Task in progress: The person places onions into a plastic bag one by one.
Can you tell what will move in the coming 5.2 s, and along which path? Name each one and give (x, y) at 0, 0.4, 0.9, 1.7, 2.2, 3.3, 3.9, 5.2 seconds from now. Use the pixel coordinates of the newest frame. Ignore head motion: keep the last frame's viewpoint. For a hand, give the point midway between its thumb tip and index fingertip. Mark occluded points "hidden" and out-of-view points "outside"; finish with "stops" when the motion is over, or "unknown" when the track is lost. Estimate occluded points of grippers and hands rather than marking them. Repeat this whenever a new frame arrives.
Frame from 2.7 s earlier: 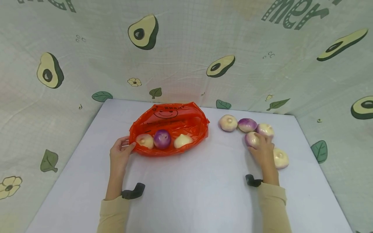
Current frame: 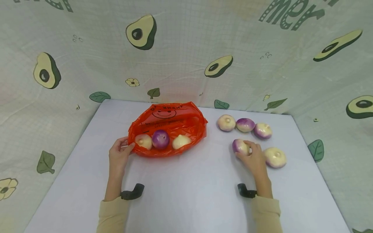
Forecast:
peeled white and purple onion: (241, 147) (236, 146) (224, 137) (194, 131) (186, 133) (188, 131) stops
right hand: (243, 148) (239, 146) (227, 137) (195, 132) (186, 134) (190, 136) (190, 132) (230, 134)

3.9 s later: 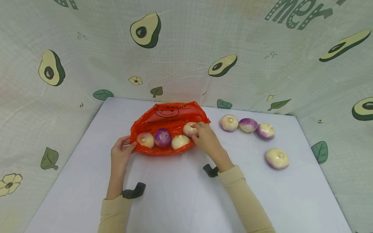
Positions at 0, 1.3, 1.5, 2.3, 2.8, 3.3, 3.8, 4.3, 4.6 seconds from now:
right hand: (193, 132) (233, 134) (241, 136) (268, 145) (282, 149) (290, 155) (285, 158) (283, 156) (283, 156)

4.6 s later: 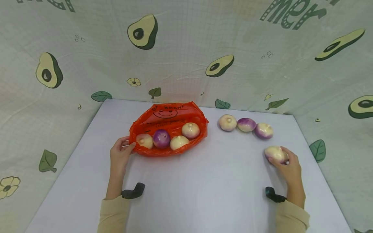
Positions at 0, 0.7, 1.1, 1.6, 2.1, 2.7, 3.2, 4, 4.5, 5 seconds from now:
peeled cream onion with purple base: (276, 155) (272, 155) (269, 154) (258, 150) (247, 143) (233, 138) (218, 131) (186, 125) (173, 120) (170, 121)
right hand: (281, 154) (277, 154) (274, 153) (263, 149) (254, 144) (240, 136) (222, 129) (186, 122) (172, 117) (168, 118)

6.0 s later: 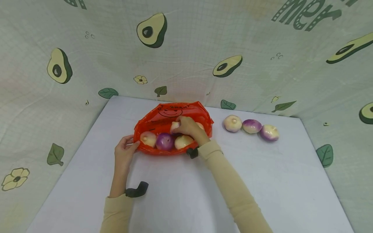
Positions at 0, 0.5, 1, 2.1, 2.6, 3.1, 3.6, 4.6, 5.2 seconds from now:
right hand: (174, 128) (174, 129) (177, 126) (191, 117) (215, 111) (233, 116) (238, 123) (232, 116) (232, 116)

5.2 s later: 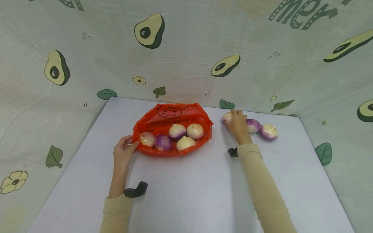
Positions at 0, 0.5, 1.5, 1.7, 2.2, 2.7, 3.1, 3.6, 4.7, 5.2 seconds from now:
peeled cream onion with purple base: (177, 131) (177, 131) (177, 131) (177, 131) (177, 131) (177, 131) (177, 131) (177, 131) (165, 128) (162, 126)
peeled pale pinkish onion: (230, 119) (230, 122) (229, 127) (227, 128) (225, 118) (201, 121) (193, 125) (189, 125) (181, 132) (178, 134)
right hand: (231, 116) (230, 119) (229, 124) (230, 124) (228, 116) (203, 121) (193, 125) (188, 125) (180, 131) (177, 133)

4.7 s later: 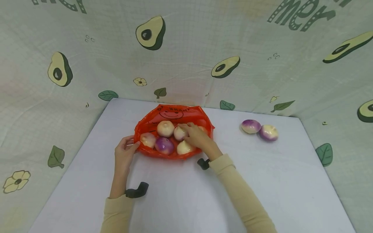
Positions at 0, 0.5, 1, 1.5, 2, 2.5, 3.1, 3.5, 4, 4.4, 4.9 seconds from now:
right hand: (181, 131) (178, 134) (172, 136) (177, 131) (201, 119) (227, 115) (251, 121) (254, 123) (252, 120) (251, 122) (250, 123)

